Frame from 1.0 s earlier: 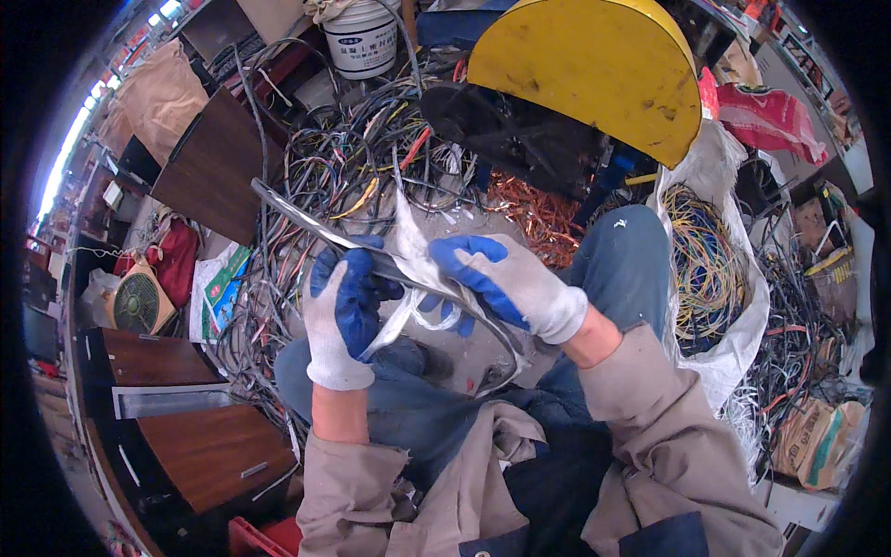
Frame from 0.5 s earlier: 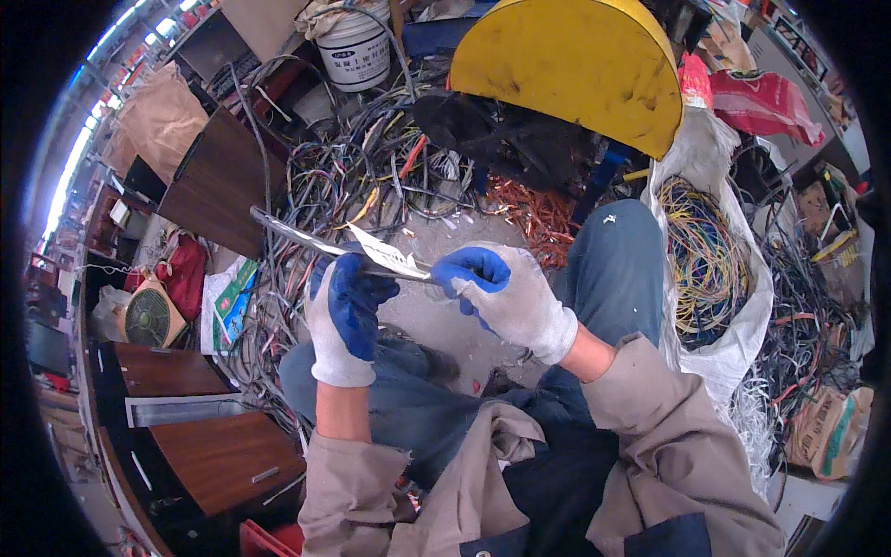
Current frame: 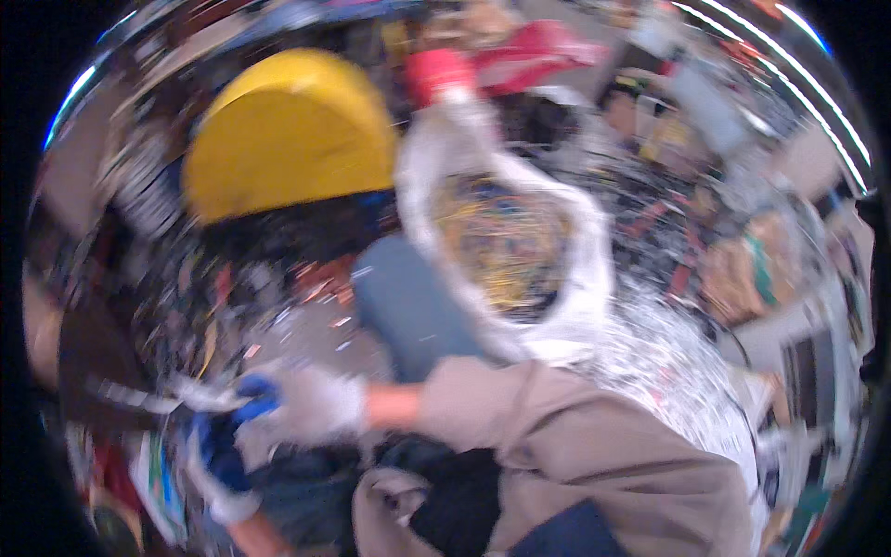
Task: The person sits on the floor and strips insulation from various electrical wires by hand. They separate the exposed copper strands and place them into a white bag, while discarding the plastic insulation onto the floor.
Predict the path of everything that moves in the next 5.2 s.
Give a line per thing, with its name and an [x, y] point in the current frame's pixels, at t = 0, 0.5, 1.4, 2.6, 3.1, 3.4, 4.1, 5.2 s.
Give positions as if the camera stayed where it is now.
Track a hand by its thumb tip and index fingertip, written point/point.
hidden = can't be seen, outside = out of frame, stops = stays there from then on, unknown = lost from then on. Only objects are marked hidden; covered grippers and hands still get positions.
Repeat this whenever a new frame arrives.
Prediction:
dark cable sheath with white wrapping: [230, 404] [729, 183] hidden hidden hidden hidden hidden hidden
dark grey slit cable with white core: hidden hidden [218, 308] [238, 356] [293, 355] [226, 389] [200, 354] [238, 407]
left hand: [207, 416]/[221, 400] [223, 363]/[242, 352] [270, 359]/[271, 365] [257, 357]/[266, 358] [306, 383]/[314, 374] [159, 365]/[182, 347] [223, 394]/[228, 373] [194, 405]/[206, 394]
right hand: [257, 427]/[252, 398] [747, 141]/[730, 127] [308, 376]/[305, 358] [294, 348]/[297, 329] [239, 326]/[236, 330] [310, 422]/[285, 406] [165, 335]/[168, 348] [250, 398]/[251, 395]

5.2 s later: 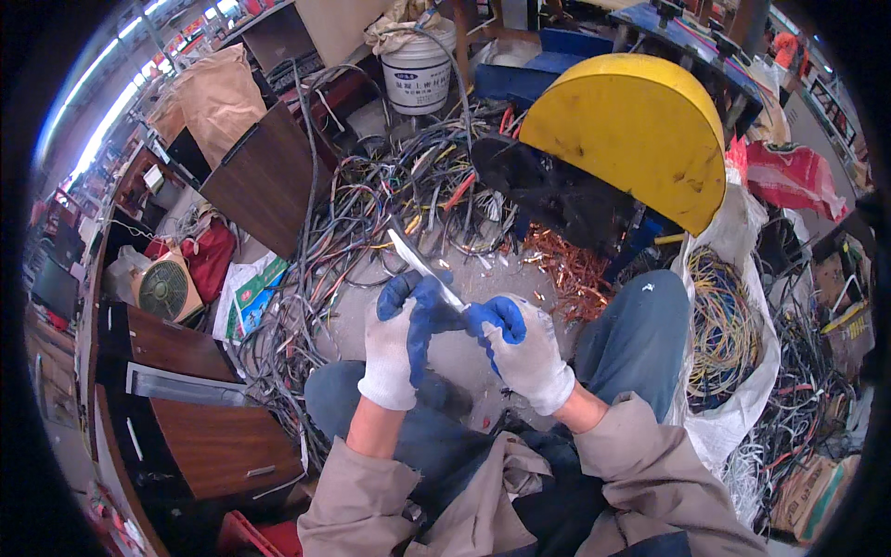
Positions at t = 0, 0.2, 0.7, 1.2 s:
dark grey slit cable with white core: [471, 315] [480, 315] [507, 345] [494, 352]
left hand: [425, 282]/[440, 280] [417, 289]/[433, 283] [438, 315]/[460, 290] [442, 340]/[443, 324]
right hand: [485, 314]/[484, 312] [486, 310]/[490, 310] [499, 312]/[471, 321] [474, 359]/[493, 353]

